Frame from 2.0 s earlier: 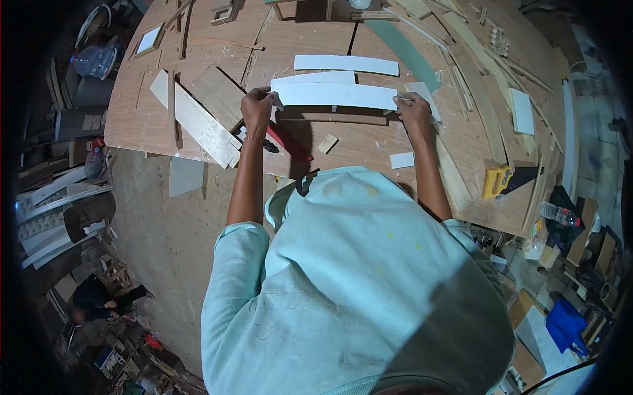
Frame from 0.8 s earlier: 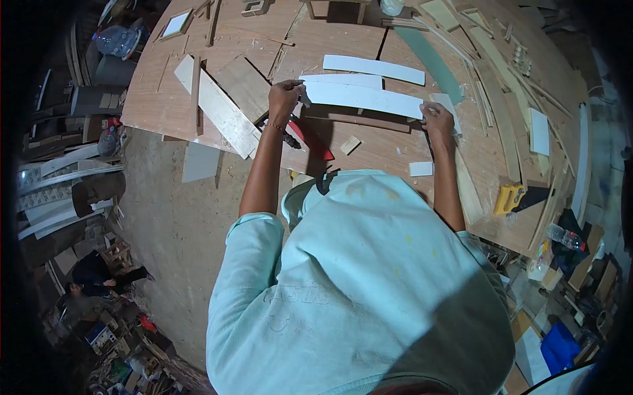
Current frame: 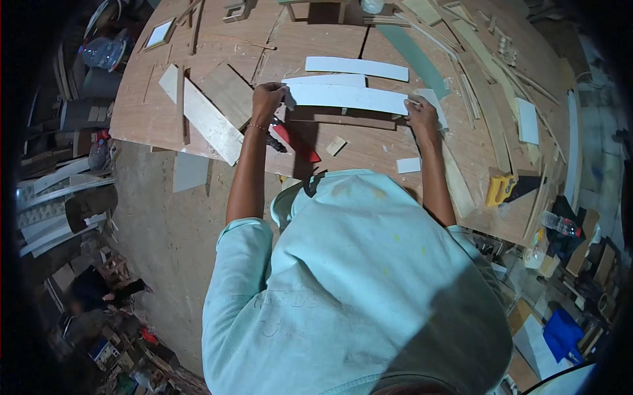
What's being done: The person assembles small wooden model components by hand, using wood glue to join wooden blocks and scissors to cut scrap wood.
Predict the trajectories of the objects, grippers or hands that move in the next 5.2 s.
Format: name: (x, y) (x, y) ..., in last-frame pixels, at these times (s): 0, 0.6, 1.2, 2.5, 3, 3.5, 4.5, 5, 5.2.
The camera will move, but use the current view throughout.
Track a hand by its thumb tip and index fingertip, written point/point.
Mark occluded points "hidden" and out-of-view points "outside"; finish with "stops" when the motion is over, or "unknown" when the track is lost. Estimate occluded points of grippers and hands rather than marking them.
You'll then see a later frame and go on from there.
narrow white wooden strip: (357, 66) (357, 66) (357, 66) (357, 66) (357, 66) (357, 66) (351, 65) (362, 50) (344, 114)
left hand: (286, 87)/(286, 89) (286, 87)/(285, 91) (286, 87)/(286, 89) (286, 86)/(284, 89) (285, 86)/(285, 88) (286, 86)/(285, 90) (304, 71)/(298, 67) (299, 90)/(281, 77) (290, 117)/(278, 102)
right hand: (405, 102)/(409, 98) (406, 102)/(408, 105) (406, 103)/(407, 105) (406, 101)/(408, 103) (407, 101)/(409, 102) (405, 101)/(408, 103) (393, 77)/(394, 62) (413, 78)/(415, 73) (401, 130)/(401, 122)

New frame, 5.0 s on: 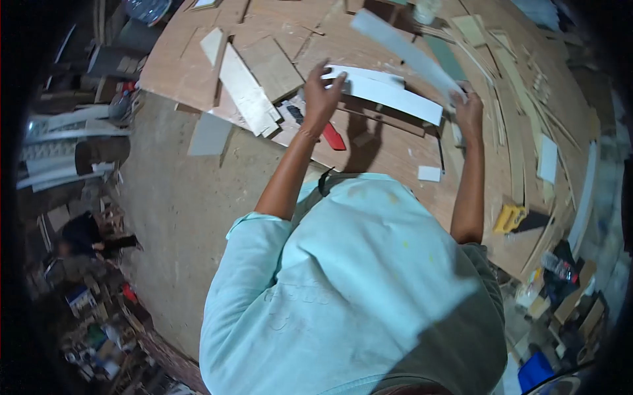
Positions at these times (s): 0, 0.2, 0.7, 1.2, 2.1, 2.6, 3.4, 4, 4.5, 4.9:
narrow white wooden strip: (408, 53) (381, 108) (372, 127) (378, 117) (379, 108) (379, 107) (382, 121) (369, 104) (372, 119) (374, 115)
left hand: (344, 75)/(328, 60) (331, 97)/(321, 82) (321, 116)/(321, 113) (320, 110)/(320, 98) (322, 106)/(322, 93) (323, 105)/(323, 92) (329, 115)/(324, 115) (351, 113)/(337, 89) (339, 105)/(338, 103) (344, 101)/(341, 103)
right hand: (451, 90)/(454, 86) (431, 136)/(433, 129) (421, 145)/(431, 145) (429, 142)/(437, 135) (429, 132)/(435, 128) (429, 131)/(436, 126) (435, 137)/(439, 138) (395, 131)/(396, 124) (408, 128)/(433, 129) (420, 130)/(432, 131)

